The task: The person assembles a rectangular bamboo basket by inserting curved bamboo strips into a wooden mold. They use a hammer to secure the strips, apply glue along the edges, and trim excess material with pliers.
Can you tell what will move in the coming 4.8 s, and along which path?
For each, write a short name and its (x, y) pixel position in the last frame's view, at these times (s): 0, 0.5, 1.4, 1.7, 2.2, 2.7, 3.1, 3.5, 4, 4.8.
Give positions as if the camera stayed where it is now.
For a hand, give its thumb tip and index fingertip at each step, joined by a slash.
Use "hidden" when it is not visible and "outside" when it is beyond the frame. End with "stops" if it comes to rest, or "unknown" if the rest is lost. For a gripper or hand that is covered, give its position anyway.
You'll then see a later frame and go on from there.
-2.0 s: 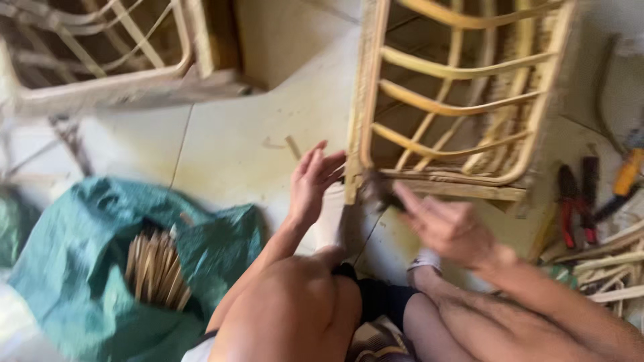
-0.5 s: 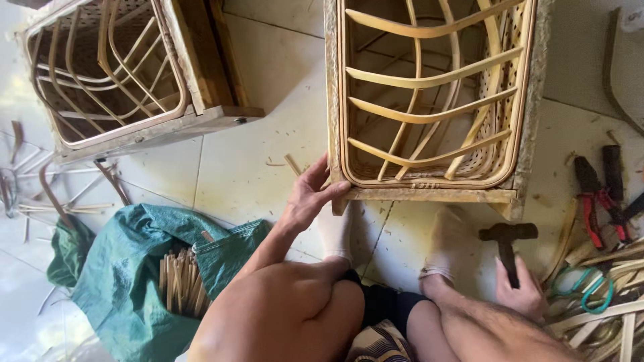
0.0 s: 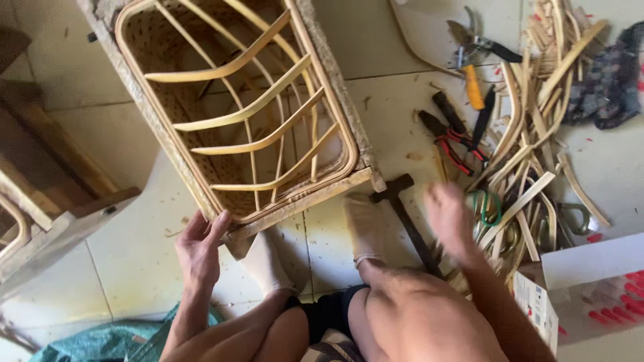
red-handled pliers: (448, 141) (460, 127) (262, 197) (260, 198) (253, 197) (287, 189) (254, 177) (245, 174) (262, 179) (437, 127)
left hand: (223, 219)/(217, 203) (239, 216)/(234, 201) (244, 209)/(215, 186) (246, 205)/(216, 184) (248, 204)/(218, 182) (214, 204)/(211, 178) (218, 180)/(198, 147) (221, 178)/(203, 148) (215, 185)/(202, 160) (244, 230)/(240, 197)
right hand: (429, 196)/(434, 187) (465, 151)/(480, 147) (298, 207)/(293, 185) (294, 209)/(299, 192) (288, 203)/(304, 194) (328, 191)/(289, 168) (278, 159)/(261, 138) (261, 153)/(253, 142) (290, 163)/(285, 150) (429, 158)/(447, 154)

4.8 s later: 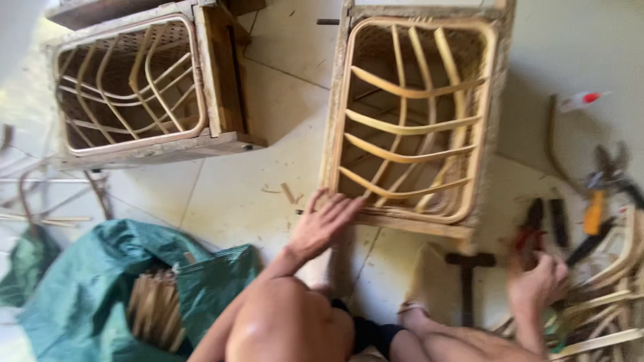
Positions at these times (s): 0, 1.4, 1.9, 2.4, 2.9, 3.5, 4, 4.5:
dark metal hammer: (467, 292) (555, 205) (539, 212) (522, 238) (515, 176) (520, 200) (465, 264) (398, 157)
red-handled pliers: (530, 233) (510, 228) stops
left hand: (341, 223)/(361, 197) (330, 118)/(326, 100) (315, 137)/(315, 126) (351, 212)/(348, 178) (348, 215)/(346, 187) (342, 207)/(363, 191) (341, 213)/(358, 191) (292, 176)/(295, 163)
right hand: (511, 256)/(531, 262) (549, 177)/(542, 192) (531, 200)/(527, 204) (502, 229)/(497, 232) (500, 158)/(494, 159) (507, 186)/(502, 197) (453, 258)/(450, 235) (377, 163)/(376, 155)

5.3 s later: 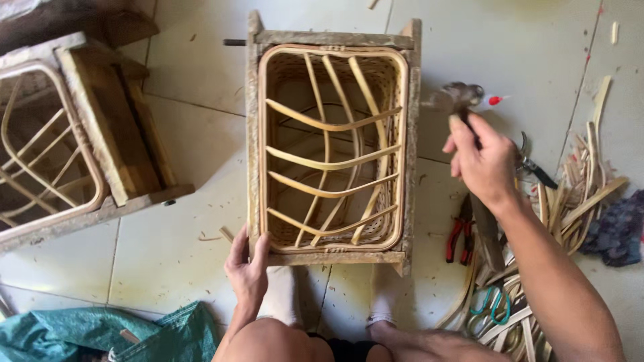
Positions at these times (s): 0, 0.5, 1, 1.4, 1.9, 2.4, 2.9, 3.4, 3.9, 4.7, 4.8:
dark metal hammer: (476, 156) (459, 162) (428, 185) (426, 190) (434, 201) stops
red-handled pliers: (462, 229) (462, 229) (462, 229) (462, 229) (462, 229) (465, 220) (470, 213) (446, 145) (411, 87) (407, 83) (399, 87)
left hand: (265, 239)/(252, 223) (253, 241)/(248, 227) (254, 240)/(249, 228) (284, 144)/(278, 123) (364, 59)/(373, 40) (369, 51)/(374, 36) (385, 55)/(399, 32) (387, 61)/(399, 38) (382, 63)/(392, 43) (263, 84)/(252, 67) (261, 133)/(251, 117)
right hand: (452, 125)/(445, 126) (446, 131)/(445, 129) (415, 166)/(426, 153) (414, 177)/(425, 161) (450, 224)/(458, 212) (454, 247)/(478, 232) (464, 222)/(484, 219) (449, 158)/(430, 145) (417, 101)/(402, 105) (409, 106)/(398, 107) (401, 101)/(391, 104)

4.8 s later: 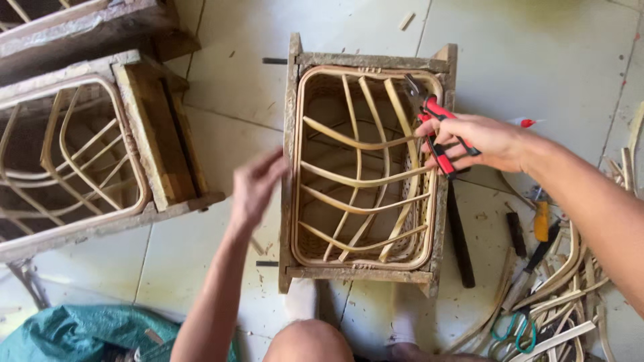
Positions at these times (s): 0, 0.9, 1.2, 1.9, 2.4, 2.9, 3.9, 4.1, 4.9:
red-handled pliers: (436, 123) (427, 122) (449, 190) (379, 176) (494, 269) (485, 274) (490, 255) stops
white glue bottle with red cap: (519, 124) (519, 124) (519, 124) (519, 124) (519, 124) (519, 124) (528, 128) (538, 127) (383, 84)
left hand: (287, 157)/(277, 139) (297, 194)/(286, 169) (290, 245)/(286, 221) (292, 242)/(281, 222) (318, 281)/(321, 259) (306, 284)/(330, 274) (313, 287)/(316, 261) (313, 284)/(318, 257) (277, 163)/(256, 139)
right hand: (435, 133)/(422, 132) (427, 135)/(416, 136) (451, 227)/(431, 205) (396, 214)/(393, 201) (486, 290)/(489, 291) (475, 291)/(490, 294) (518, 119)/(527, 123) (519, 128)/(533, 120) (384, 105)/(391, 78)

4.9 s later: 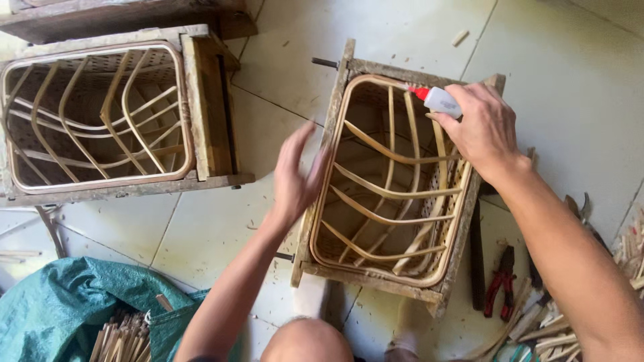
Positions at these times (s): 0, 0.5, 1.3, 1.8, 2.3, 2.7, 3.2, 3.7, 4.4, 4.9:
white glue bottle with red cap: (439, 100) (421, 92) (439, 96) (458, 100) (476, 107) (491, 111) (510, 115) (504, 171) (484, 196) (484, 222)
left hand: (326, 155)/(312, 130) (354, 108)/(336, 95) (350, 109)/(335, 95) (350, 110)/(333, 89) (350, 112)/(335, 88) (351, 111)/(337, 88) (352, 110)/(340, 88) (352, 109)/(340, 88) (361, 103)/(339, 84) (334, 256)/(330, 231)
right hand: (433, 120)/(445, 96) (420, 111)/(431, 87) (437, 111)/(451, 94) (454, 113)/(466, 102) (475, 120)/(487, 107) (485, 123)/(499, 110) (507, 129)/(518, 114) (499, 171)/(491, 168) (487, 194)/(474, 198) (485, 222)/(471, 223)

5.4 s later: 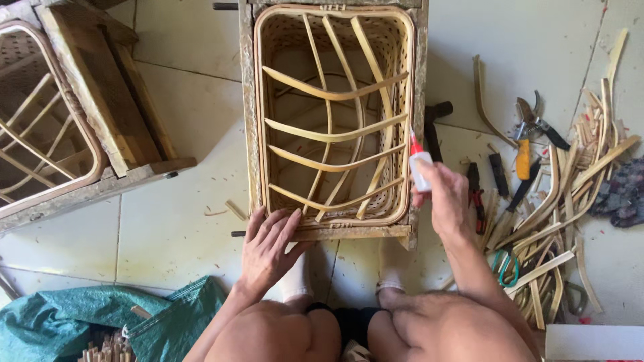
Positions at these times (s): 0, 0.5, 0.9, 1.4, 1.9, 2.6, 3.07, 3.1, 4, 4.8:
white glue bottle with red cap: (420, 167) (420, 208) (424, 236) (426, 233) (452, 240) (449, 225) (425, 227) (426, 228) (383, 228) (362, 233)
left hand: (307, 241)/(297, 211) (309, 240)/(299, 211) (311, 239)/(302, 213) (316, 242)/(306, 218) (288, 217)/(264, 186) (288, 216)/(263, 186) (285, 216)/(261, 188) (279, 215)/(260, 189) (246, 212)/(263, 191) (245, 213)/(261, 192)
right hand: (424, 168)/(413, 178) (422, 210)/(413, 214) (423, 236)/(418, 238) (426, 237)/(419, 240) (443, 252)/(457, 227) (448, 238)/(454, 215) (429, 241)/(431, 218) (429, 242)/(431, 218) (391, 243)/(388, 218) (365, 248)/(364, 223)

